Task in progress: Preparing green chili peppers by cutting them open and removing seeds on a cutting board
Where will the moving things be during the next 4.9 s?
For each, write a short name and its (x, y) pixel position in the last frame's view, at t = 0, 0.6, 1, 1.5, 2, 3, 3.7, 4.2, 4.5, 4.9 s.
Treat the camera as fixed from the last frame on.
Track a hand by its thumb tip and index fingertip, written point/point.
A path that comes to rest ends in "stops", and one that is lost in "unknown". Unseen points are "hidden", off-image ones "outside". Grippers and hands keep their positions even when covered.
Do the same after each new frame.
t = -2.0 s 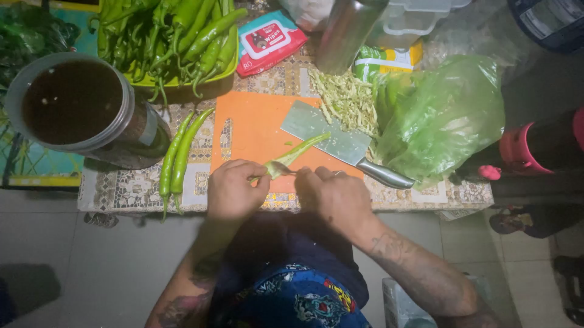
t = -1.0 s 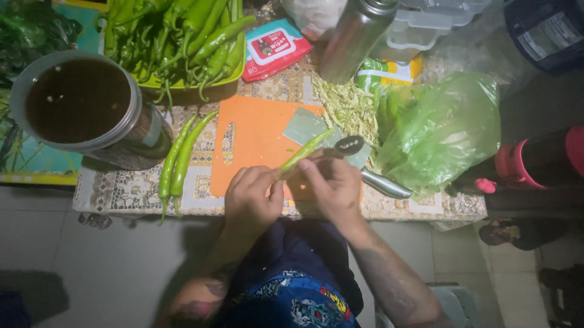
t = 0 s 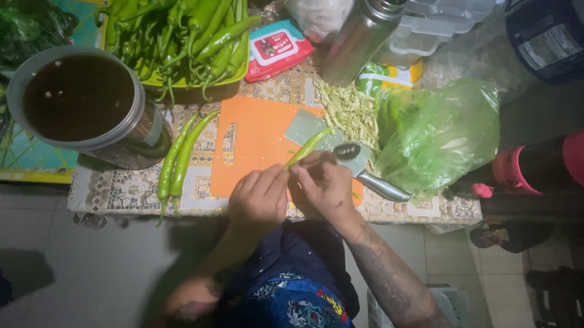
long green chili pepper: (305, 150) (300, 150) (297, 155) (291, 160) (283, 171) (283, 177) (260, 176) (252, 178) (252, 180) outside
small metal spoon: (327, 157) (336, 150) (333, 151) (335, 146) (349, 135) (355, 136) (336, 149) (323, 158) (332, 146) (330, 190)
left hand: (283, 183)/(289, 174) (289, 180)/(283, 178) (285, 183)/(280, 183) (282, 189)/(274, 193) (275, 197)/(265, 200) (270, 201)/(261, 206) (240, 201)/(237, 216) (228, 205)/(230, 222) (230, 208)/(230, 217) outside
right hand: (296, 166)/(302, 165) (300, 159)/(312, 159) (301, 157)/(304, 159) (297, 157)/(304, 155) (308, 149)/(312, 151) (309, 149)/(315, 151) (351, 185)/(345, 164) (340, 177)/(332, 167) (342, 163)/(340, 151) (344, 213)/(335, 202)

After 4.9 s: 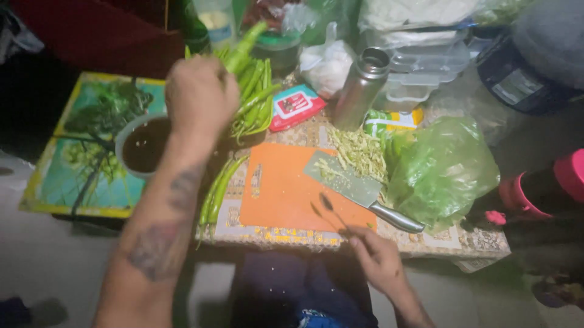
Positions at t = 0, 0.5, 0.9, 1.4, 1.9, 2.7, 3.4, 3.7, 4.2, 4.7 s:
long green chili pepper: (221, 188) (221, 188) (221, 188) (229, 182) (233, 189) (234, 191) (287, 198) (287, 200) (289, 201) (289, 208)
small metal spoon: (339, 220) (344, 244) (369, 220) (381, 201) (344, 209) (377, 187) (344, 214) (344, 216) (340, 196) (380, 203)
steel cleaver: (354, 187) (354, 187) (356, 186) (369, 171) (337, 170) (367, 165) (332, 188) (329, 189) (329, 178) (362, 196)
left hand: (224, 74)/(220, 81) (238, 96)/(229, 103) (227, 208)/(225, 186) (229, 212)/(221, 193) (223, 212)/(223, 192) (219, 211)/(223, 193) (267, 215)/(276, 208) (273, 214)/(276, 209) (272, 216)/(283, 207) (265, 224)/(271, 211)
right hand: (354, 241)/(345, 231) (356, 265)/(352, 249) (391, 227)/(393, 208) (390, 199)/(398, 207) (357, 202)/(360, 210) (384, 189)/(389, 208) (361, 233)/(353, 200) (363, 238)/(352, 201) (350, 219)/(350, 200) (383, 230)/(389, 203)

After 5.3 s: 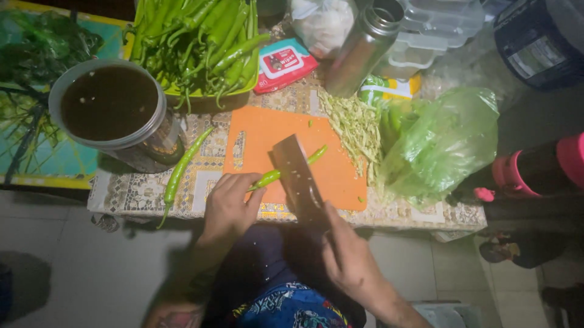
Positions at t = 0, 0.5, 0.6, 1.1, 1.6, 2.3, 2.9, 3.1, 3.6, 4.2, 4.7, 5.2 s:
long green chili pepper: (276, 174) (291, 170) (292, 170) (294, 169) (295, 170) (295, 168) (297, 188) stops
small metal spoon: (316, 199) (291, 210) (292, 211) (301, 216) (303, 220) (316, 225) (345, 205) (338, 199) (333, 194) stops
steel cleaver: (303, 191) (281, 188) (282, 189) (286, 193) (288, 197) (298, 207) (320, 191) (313, 189) stops
left hand: (263, 189)/(261, 179) (262, 187)/(261, 183) (263, 187)/(262, 183) (263, 186)/(261, 182) (262, 185)/(261, 183) (261, 184)/(259, 178) (273, 181)/(274, 174) (273, 181)/(276, 173) (274, 182)/(276, 174) (274, 182)/(276, 175) (274, 183)/(277, 175) (278, 186)/(280, 176)
right hand: (327, 242)/(328, 204) (315, 252)/(305, 207) (314, 250)/(306, 210) (314, 254)/(310, 212) (315, 255)/(313, 216) (329, 263)/(323, 227) (365, 217)/(360, 210) (368, 209)/(366, 207) (363, 203)/(361, 200) (357, 196)/(357, 203) (358, 195)/(359, 204) (353, 197)/(358, 205)

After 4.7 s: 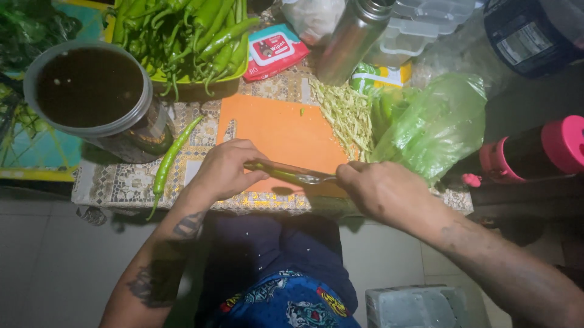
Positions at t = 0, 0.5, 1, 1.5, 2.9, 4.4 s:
long green chili pepper: (287, 175) (286, 177) (288, 171) (293, 172) (292, 168) (300, 170)
small metal spoon: (325, 179) (323, 181) (329, 186) (334, 178) (360, 175) (377, 176)
steel cleaver: (306, 172) (304, 174) (313, 182) (317, 175) (344, 171) (354, 172)
left hand: (266, 172)/(269, 163) (270, 174)/(272, 165) (271, 174)/(274, 164) (269, 171)/(274, 163) (302, 177)/(307, 168) (301, 173)/(322, 166)
right hand: (350, 182)/(351, 191) (345, 184)/(350, 192) (357, 190)/(357, 187) (359, 183)/(361, 185) (388, 168)/(383, 167) (400, 164)/(391, 164)

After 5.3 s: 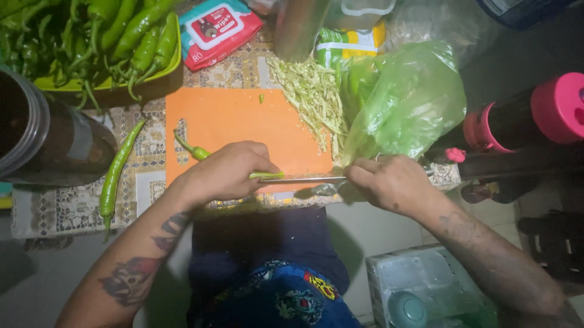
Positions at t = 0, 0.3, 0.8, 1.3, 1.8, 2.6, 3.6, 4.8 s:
long green chili pepper: (250, 173) (250, 174) (246, 165) (224, 153) (241, 172) (242, 172) (242, 182) (259, 154)
small metal spoon: (340, 186) (345, 184) (357, 181) (317, 150) (268, 182) (272, 144) (255, 178) (254, 156)
steel cleaver: (313, 179) (320, 177) (332, 173) (306, 133) stops
left hand: (267, 179)/(280, 173) (267, 179)/(278, 175) (253, 180)/(260, 164) (204, 160)/(223, 148) (237, 178)/(239, 169) (215, 182)/(227, 174) (223, 175)/(229, 172) (221, 159)/(228, 157)
right hand: (358, 178)/(360, 180) (364, 175)/(364, 178) (370, 180)/(369, 179) (335, 157)/(325, 141) (267, 188)/(262, 168) (268, 157)/(280, 162) (282, 203)/(271, 186) (284, 183)/(275, 176)

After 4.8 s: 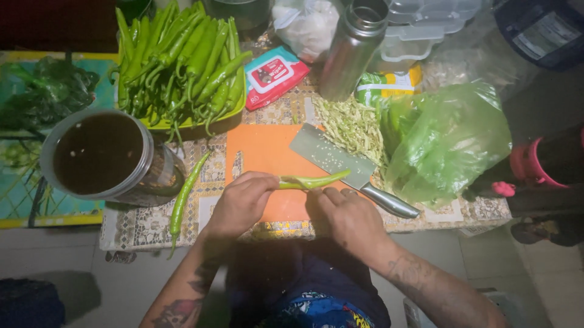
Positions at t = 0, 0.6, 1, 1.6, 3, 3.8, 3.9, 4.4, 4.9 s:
long green chili pepper: (308, 184) (307, 189) (309, 188) (313, 198) (302, 189) (301, 191) (302, 191) (313, 191) (310, 191)
small metal spoon: (302, 185) (299, 189) (308, 191) (310, 194) (299, 193) (305, 189) (306, 188) (306, 192) (304, 195)
left hand: (273, 188)/(280, 186) (274, 188)/(282, 187) (279, 198)/(287, 194) (279, 197)/(285, 196) stops
right hand: (330, 212)/(321, 204) (323, 212)/(314, 203) (331, 201)/(330, 205) (340, 200)/(342, 201) (318, 202)/(317, 201) (328, 209)/(320, 199) (325, 207)/(317, 198) (325, 214)/(323, 209) (320, 211)/(321, 208)

